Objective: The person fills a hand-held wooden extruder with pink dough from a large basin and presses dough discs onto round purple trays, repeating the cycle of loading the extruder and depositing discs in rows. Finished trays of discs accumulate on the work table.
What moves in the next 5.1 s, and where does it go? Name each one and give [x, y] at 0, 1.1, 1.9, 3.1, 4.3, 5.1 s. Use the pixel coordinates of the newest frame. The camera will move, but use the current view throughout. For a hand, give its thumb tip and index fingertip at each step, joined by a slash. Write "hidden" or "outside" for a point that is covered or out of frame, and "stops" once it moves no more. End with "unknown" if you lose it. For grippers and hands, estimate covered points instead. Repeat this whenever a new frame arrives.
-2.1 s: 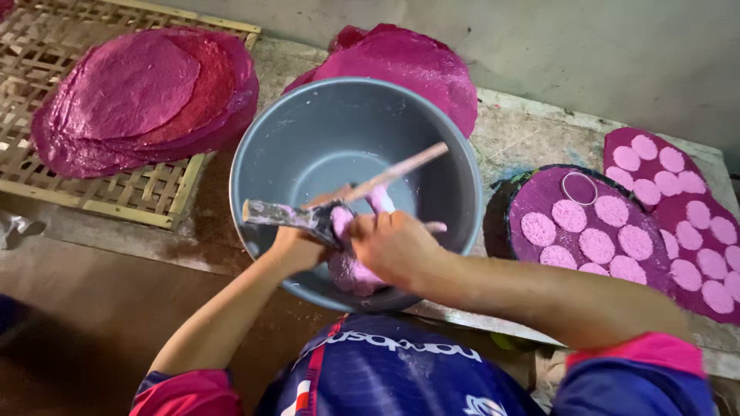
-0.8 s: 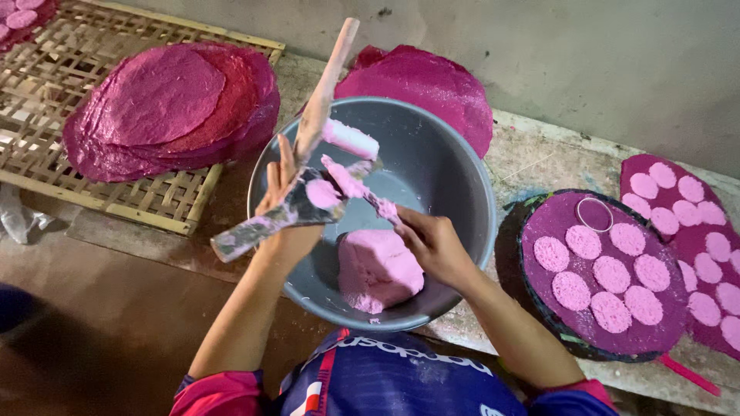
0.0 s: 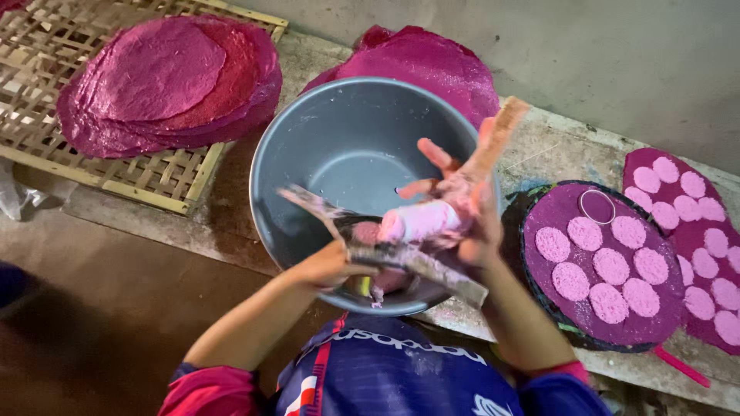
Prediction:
wooden dough extruder with brass nozzle: [405, 237] [719, 303] outside [738, 241] [711, 239] outside
round purple mat with dough discs: [604, 263] [604, 263] [616, 276] [644, 267] stops
round black woven tray: [599, 268] [599, 268] [618, 279] [653, 270] stops
left hand: [382, 271]/[397, 242] [731, 253]/outside [622, 259]/[611, 249] [660, 182]/[676, 181] [642, 183]/[654, 186] [675, 234]/[657, 212]
right hand: [484, 195]/[472, 131] [711, 376]/[702, 328] outside outside outside/[739, 286] outside

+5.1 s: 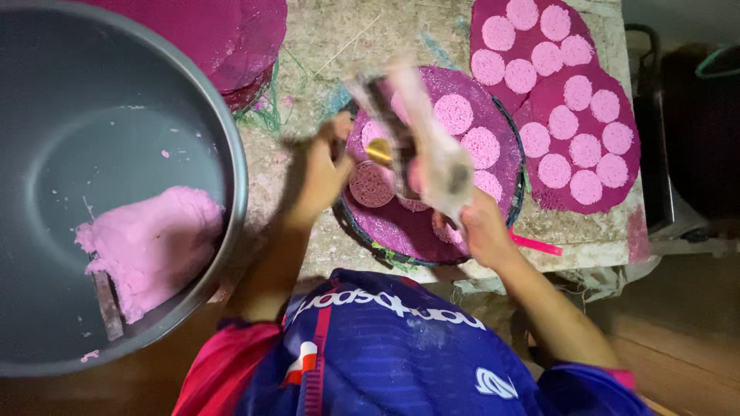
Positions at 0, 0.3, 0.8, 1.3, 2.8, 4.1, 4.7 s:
wooden dough extruder with brass nozzle: [425, 164] [519, 198] [544, 249] [512, 233] [383, 187] [483, 192] [289, 92]
thin white ring mold: [372, 184] [378, 187] [419, 248] [397, 244] [397, 244] [391, 227] [281, 265]
left hand: [361, 151]/[348, 124] [388, 213]/[362, 149] [423, 280]/[408, 211] [360, 217]/[337, 182] [288, 146]/[309, 166] [399, 254]/[374, 191] [299, 284]/[257, 235]
right hand: [475, 209]/[438, 205] [549, 264]/[505, 219] [576, 318]/[527, 272] [552, 301]/[499, 276] [412, 227]/[422, 230] [524, 261]/[482, 235] [294, 141]/[321, 116]

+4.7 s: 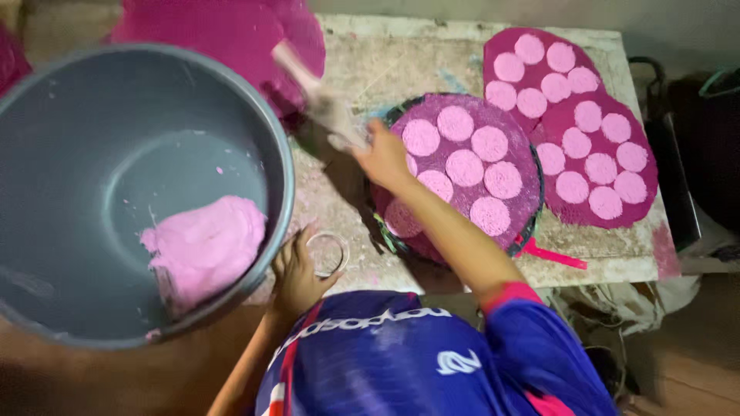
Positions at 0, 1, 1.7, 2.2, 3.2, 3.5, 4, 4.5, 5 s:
wooden dough extruder with brass nozzle: [332, 113] [306, 125] [306, 125] [306, 125] [306, 125] [306, 125] [315, 100] [486, 110] [659, 191]
round purple mat with dough discs: [456, 176] [459, 184] [467, 178] [472, 182] [630, 214] [632, 206] stops
plain round purple mat: [208, 32] [208, 32] [208, 32] [208, 32] [208, 32] [208, 32] [208, 32] [208, 32] [251, 2]
round black woven tray: [454, 180] [454, 180] [454, 180] [454, 180] [454, 180] [473, 178] [481, 176] stops
left hand: [340, 275]/[307, 226] [417, 149]/[416, 133] [455, 133]/[444, 124] [487, 120]/[482, 116] [570, 124]/[574, 104] [406, 185]/[404, 166] [145, 257]/[149, 241] [347, 6]/outside outside
right hand: [342, 144]/[364, 124] [554, 196]/[566, 183] [576, 186]/[588, 179] [617, 182]/[613, 179] outside [607, 146]/[607, 136] [295, 132]/[314, 114] [470, 151]/[477, 140] [635, 166]/[682, 141]

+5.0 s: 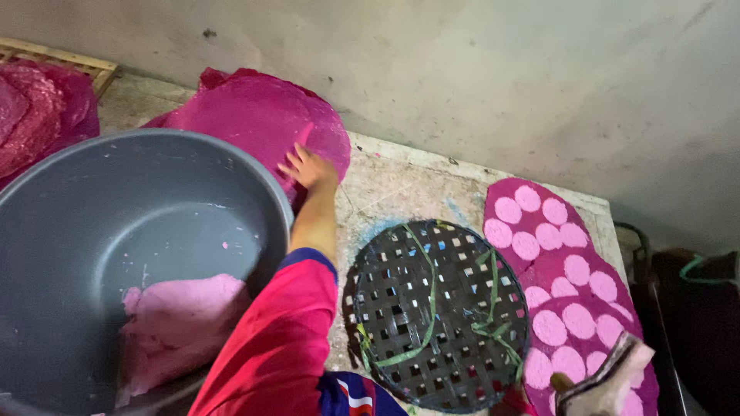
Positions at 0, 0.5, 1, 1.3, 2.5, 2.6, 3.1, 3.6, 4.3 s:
wooden dough extruder with brass nozzle: [601, 387] [602, 411] [602, 402] [575, 351] [68, 356] [108, 342] [25, 277] [10, 286] [37, 318]
flat metal dough knife: [125, 370] [125, 370] [125, 370] [125, 370] [223, 313] [218, 314] [198, 321] [236, 335] [214, 320]
plain round purple mat: [264, 121] [424, 205] [429, 298] [442, 304] [394, 322] stops
lump of pink dough: [179, 327] [179, 327] [179, 327] [179, 327] [179, 327] [179, 327] [136, 351] [95, 354] outside
left hand: [324, 144]/[297, 134] [445, 289]/[478, 281] [449, 414]/[491, 413] outside/[511, 405] outside outside/[23, 379] outside outside outside
right hand: [573, 356]/[616, 345] outside outside [558, 412]/[548, 400] [50, 377]/[22, 375] [24, 359]/outside [114, 340]/[128, 342] [120, 371]/[122, 356] outside/[23, 358]

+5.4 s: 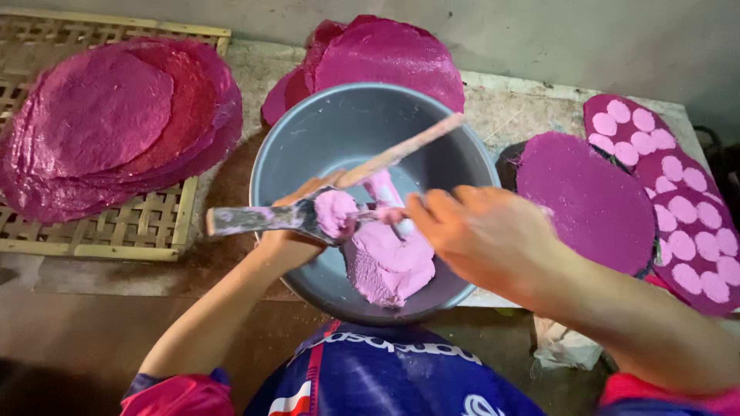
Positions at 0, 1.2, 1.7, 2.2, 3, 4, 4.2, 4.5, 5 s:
wooden dough extruder with brass nozzle: [326, 208] [289, 164] [282, 142] [294, 189] [294, 215] [693, 267] [657, 261] [716, 230] outside
flat metal dough knife: [379, 215] [342, 220] [340, 221] [376, 267] [394, 269] [440, 262] stops
thin white ring mold: [464, 271] [464, 271] [464, 271] [464, 271] [464, 271] [464, 271] [464, 271] [470, 265] [499, 252]
left hand: [346, 221]/[349, 187] [316, 167]/[291, 133] [303, 161]/[263, 117] [316, 219]/[316, 195] [314, 254]/[319, 225] [667, 289]/[670, 274] [627, 278]/[625, 250] [507, 281]/[498, 262] [514, 270]/[513, 264]
right hand: [440, 236]/[424, 208] [369, 245]/[360, 217] [378, 248]/[370, 225] [402, 304]/[387, 293] [417, 244]/[411, 244] outside [738, 312]/[657, 275] [722, 290]/[694, 250] outside

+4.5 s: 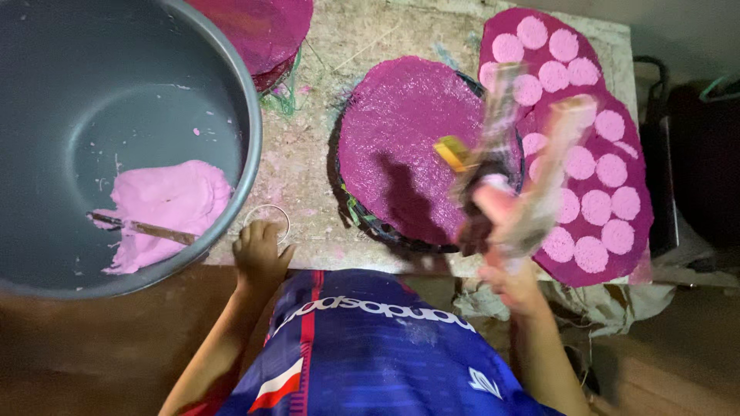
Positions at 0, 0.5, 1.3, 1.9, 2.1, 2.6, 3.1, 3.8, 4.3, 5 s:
wooden dough extruder with brass nozzle: [503, 196] [584, 208] [405, 199] [386, 156] [399, 164] [387, 154] [401, 151] [488, 182] [543, 213] [535, 222]
thin white ring mold: [267, 225] [290, 212] [377, 173] [377, 173] [377, 173] [377, 173] [377, 173] [380, 156] [394, 96] [394, 96]
plain round purple mat: [416, 148] [416, 148] [416, 148] [416, 148] [416, 148] [416, 148] [416, 148] [416, 148] [426, 155] [433, 161]
left hand: [294, 246]/[282, 224] [295, 235]/[296, 228] [325, 115]/[375, 93] [305, 92]/[318, 90] [323, 105]/[337, 105] [311, 78]/[328, 86] [336, 80]/[349, 84] [380, 212]/[380, 149] [355, 121]/[331, 84] [368, 182]/[339, 147]
right hand: [481, 272]/[486, 219] [541, 270]/[544, 212] [459, 225]/[414, 238] [423, 178]/[424, 221] [432, 183]/[435, 220] [414, 176]/[418, 205] [433, 169]/[431, 200] [510, 238]/[481, 196] [551, 273]/[510, 226] [541, 279]/[505, 233]

